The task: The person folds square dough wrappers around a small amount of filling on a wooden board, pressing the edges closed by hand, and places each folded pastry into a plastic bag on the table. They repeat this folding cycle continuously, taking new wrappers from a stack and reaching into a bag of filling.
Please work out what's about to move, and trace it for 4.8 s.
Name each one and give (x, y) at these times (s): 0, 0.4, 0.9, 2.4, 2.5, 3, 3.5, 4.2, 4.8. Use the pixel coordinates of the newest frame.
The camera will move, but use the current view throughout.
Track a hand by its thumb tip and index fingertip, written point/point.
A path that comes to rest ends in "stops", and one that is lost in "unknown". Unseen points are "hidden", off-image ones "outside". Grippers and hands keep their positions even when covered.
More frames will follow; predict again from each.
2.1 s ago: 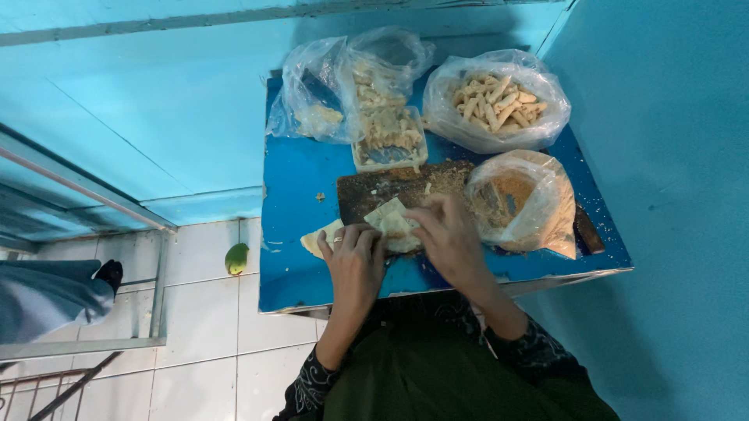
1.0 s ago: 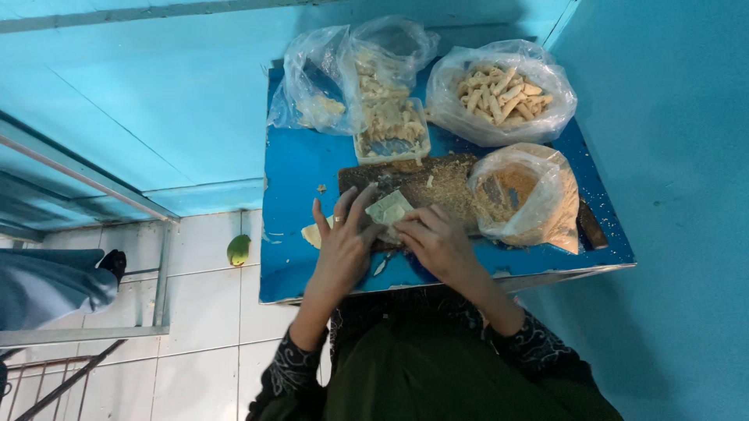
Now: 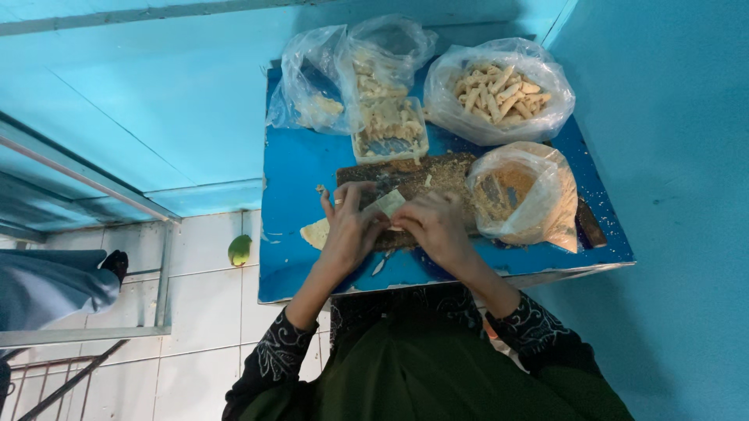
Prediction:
pale dough wrapper: (387, 208) (392, 204) (391, 203) (387, 198) (386, 200) (511, 101) hidden hidden hidden
pale dough wrapper: (396, 228) (396, 228) (396, 228) (396, 228) (396, 228) (402, 214) (441, 200) (385, 230) (378, 227)
left hand: (384, 229)/(381, 223) (387, 218)/(385, 210) (387, 219)/(384, 210) (373, 209)/(363, 208) (371, 210)/(361, 209) (380, 207)/(380, 196) (406, 192)/(407, 185) (363, 224)/(363, 220) (365, 221)/(361, 223)
right hand: (393, 223)/(396, 218) (396, 220)/(402, 216) (396, 224)/(400, 215) (395, 188)/(407, 173) (396, 201)/(401, 185) (520, 103)/(520, 87) (494, 170)/(496, 156) (512, 198)/(499, 178) (389, 222)/(393, 213)

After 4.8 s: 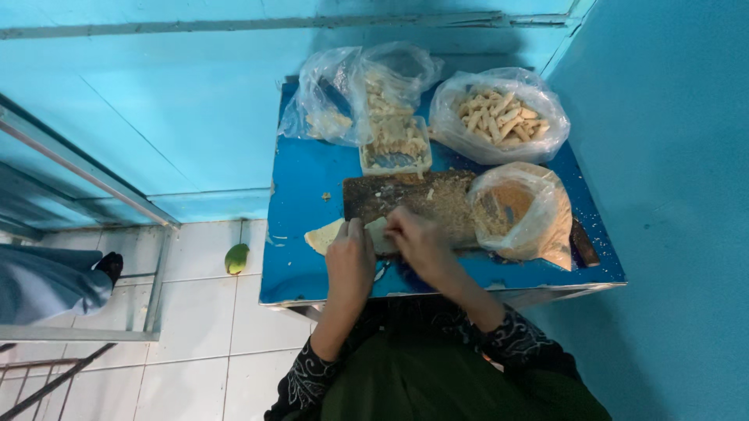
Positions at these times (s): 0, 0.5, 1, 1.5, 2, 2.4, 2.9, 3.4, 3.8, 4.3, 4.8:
left hand: (366, 231)/(362, 233) (362, 246)/(364, 231) (358, 240)/(360, 223) (358, 240)/(356, 226) (357, 241)/(357, 230) (350, 247)/(356, 228) (362, 240)/(363, 225) (371, 242)/(369, 230) (373, 243)/(371, 233) (368, 245)/(370, 241) (366, 246)/(366, 241)
right hand: (390, 234)/(394, 225) (404, 246)/(405, 226) (396, 241)/(383, 231) (487, 237)/(473, 196) (490, 231)/(483, 206) (415, 229)/(417, 215) (404, 256)/(407, 234) (400, 248)/(408, 241) (401, 245)/(399, 231) (390, 245)/(385, 238) (379, 260)/(385, 247)

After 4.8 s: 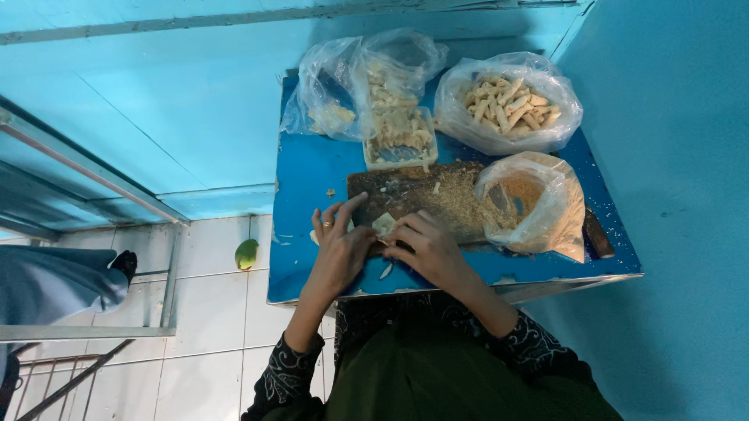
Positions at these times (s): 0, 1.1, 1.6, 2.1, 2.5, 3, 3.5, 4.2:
left hand: (373, 242)/(372, 237) (382, 239)/(377, 234) (379, 242)/(375, 235) (384, 242)/(380, 236) (385, 245)/(376, 238) (382, 241)/(378, 238) (381, 236)/(375, 234) (370, 234)/(374, 221)
right hand: (386, 255)/(392, 242) (394, 237)/(398, 234) (398, 239)/(399, 233) (395, 243)/(397, 240) (394, 243)/(396, 240) (396, 236)/(395, 229) (397, 233)/(400, 230) (389, 224)/(395, 220)

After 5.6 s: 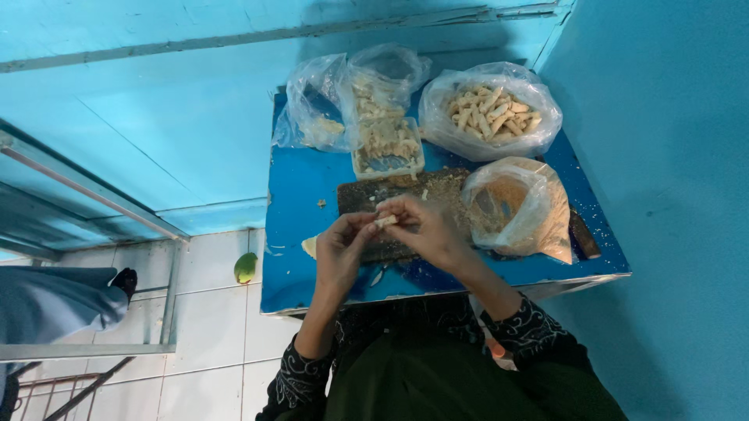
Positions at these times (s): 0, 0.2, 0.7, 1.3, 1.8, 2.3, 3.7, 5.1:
pale dough wrapper: (385, 221) (385, 222) (373, 239) (387, 247) (389, 246) (389, 247) hidden hidden
stack of dough wrappers: (310, 246) (310, 246) (310, 246) (310, 246) (310, 246) (310, 246) (328, 250) (385, 220)
left hand: (372, 227)/(374, 217) (372, 228)/(374, 220) (368, 249)/(361, 240) (380, 251)/(371, 243) (384, 252)/(372, 245) (382, 253)/(372, 248) (324, 256)/(317, 242) (380, 230)/(388, 234)
right hand: (383, 228)/(380, 204) (388, 232)/(383, 209) (419, 198)/(410, 181) (423, 172)/(416, 166) (406, 226)/(393, 223) (415, 246)/(396, 245) (333, 262)/(317, 217) (403, 222)/(399, 214)

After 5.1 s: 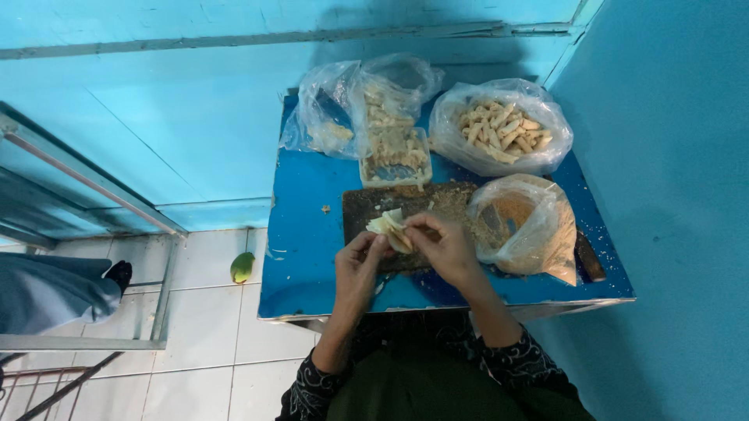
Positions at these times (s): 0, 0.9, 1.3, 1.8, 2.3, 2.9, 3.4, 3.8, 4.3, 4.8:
stack of dough wrappers: (390, 229) (387, 244) (342, 254) (326, 260) stops
pale dough wrapper: hidden (410, 228) (423, 218) (381, 232) (397, 218) (432, 179) (393, 235) (388, 232) (395, 237) (396, 236)
left hand: (383, 239)/(390, 243) (379, 243)/(382, 247) (335, 251)/(334, 255) (319, 259)/(295, 247) (398, 260)/(390, 239) (389, 253)/(376, 250) (392, 271)/(376, 257) (380, 263)/(367, 244) (372, 259)/(366, 243) (380, 258)/(382, 233)
right hand: (406, 232)/(402, 224) (424, 226)/(423, 228) (444, 214)/(438, 209) (389, 244)/(393, 239) (404, 208)/(405, 209) (442, 168)/(440, 167) (400, 264)/(394, 251) (405, 230)/(405, 224) (402, 261)/(396, 251) (398, 256)/(397, 239)

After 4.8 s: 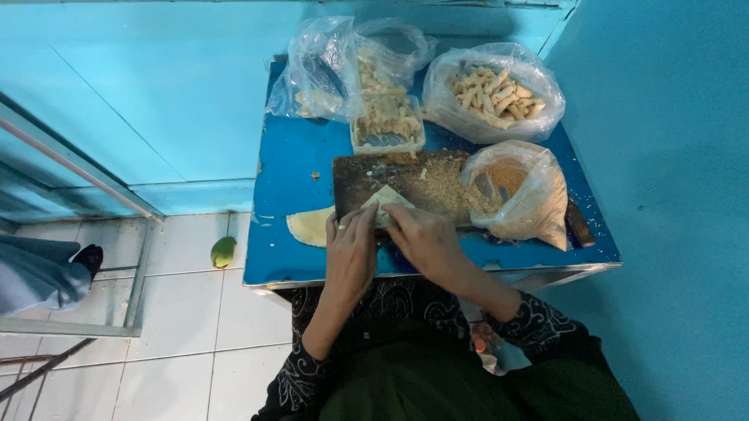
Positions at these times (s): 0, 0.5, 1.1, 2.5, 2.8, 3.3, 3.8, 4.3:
left hand: (370, 229)/(373, 203) (402, 237)/(390, 223) (403, 241)/(391, 224) (393, 237)/(385, 219) (389, 233)/(383, 217) (391, 234)/(381, 222) (393, 236)/(383, 225) (382, 233)/(375, 221)
right hand: (389, 227)/(388, 209) (433, 152)/(422, 134) (430, 146)/(421, 149) (447, 221)/(418, 207) (576, 185)/(582, 141) (506, 233)/(523, 195) (523, 222)/(540, 179) (478, 194)/(470, 157)

